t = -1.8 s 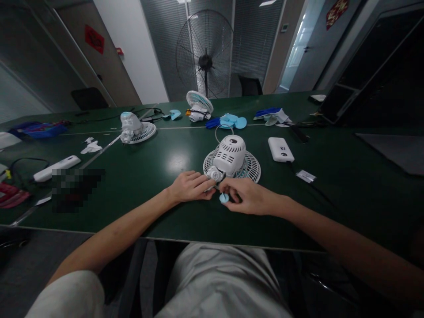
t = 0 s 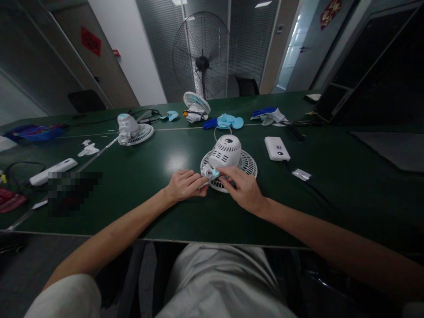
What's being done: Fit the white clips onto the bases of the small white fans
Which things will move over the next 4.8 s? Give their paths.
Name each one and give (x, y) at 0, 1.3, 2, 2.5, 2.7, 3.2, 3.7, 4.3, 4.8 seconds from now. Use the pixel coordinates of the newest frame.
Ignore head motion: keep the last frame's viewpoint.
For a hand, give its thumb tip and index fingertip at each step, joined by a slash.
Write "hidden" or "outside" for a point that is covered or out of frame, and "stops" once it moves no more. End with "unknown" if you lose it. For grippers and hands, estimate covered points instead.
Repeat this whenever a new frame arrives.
light blue screw knob: (215, 173) (209, 173) (219, 177) (217, 178) (217, 179) (218, 180) stops
white plastic clip: (207, 174) (206, 183) (213, 185) (214, 187) (215, 189) (214, 189) (216, 190) stops
left hand: (206, 184)/(208, 181) (205, 175)/(199, 183) (207, 181)/(210, 178) (212, 186)/(214, 172) (215, 186)/(219, 175) (215, 185)/(218, 175) (217, 186)/(219, 177) stops
right hand: (222, 182)/(215, 172) (223, 186)/(212, 169) (225, 183)/(220, 173) (223, 183)/(223, 179) (222, 183)/(224, 183) (226, 185)/(219, 176) (224, 185)/(221, 179) (224, 183)/(225, 182) (223, 182)/(229, 187)

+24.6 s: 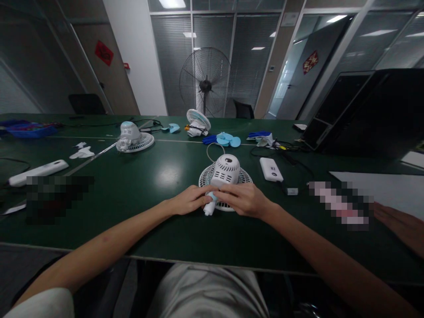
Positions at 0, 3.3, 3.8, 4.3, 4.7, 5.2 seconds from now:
small white fan with dark hole on top: (226, 176) (174, 135) stops
light blue screw knob: (213, 196) (176, 140) stops
white plastic clip: (209, 208) (175, 145) stops
small white fan with blue cap: (134, 138) (132, 137) (135, 148) (168, 161) (201, 164) (203, 161)
left hand: (212, 199)/(220, 193) (129, 145)/(129, 136) (142, 154)/(141, 148) (169, 177)/(175, 171) (205, 181)/(210, 175) (205, 182)/(213, 171)

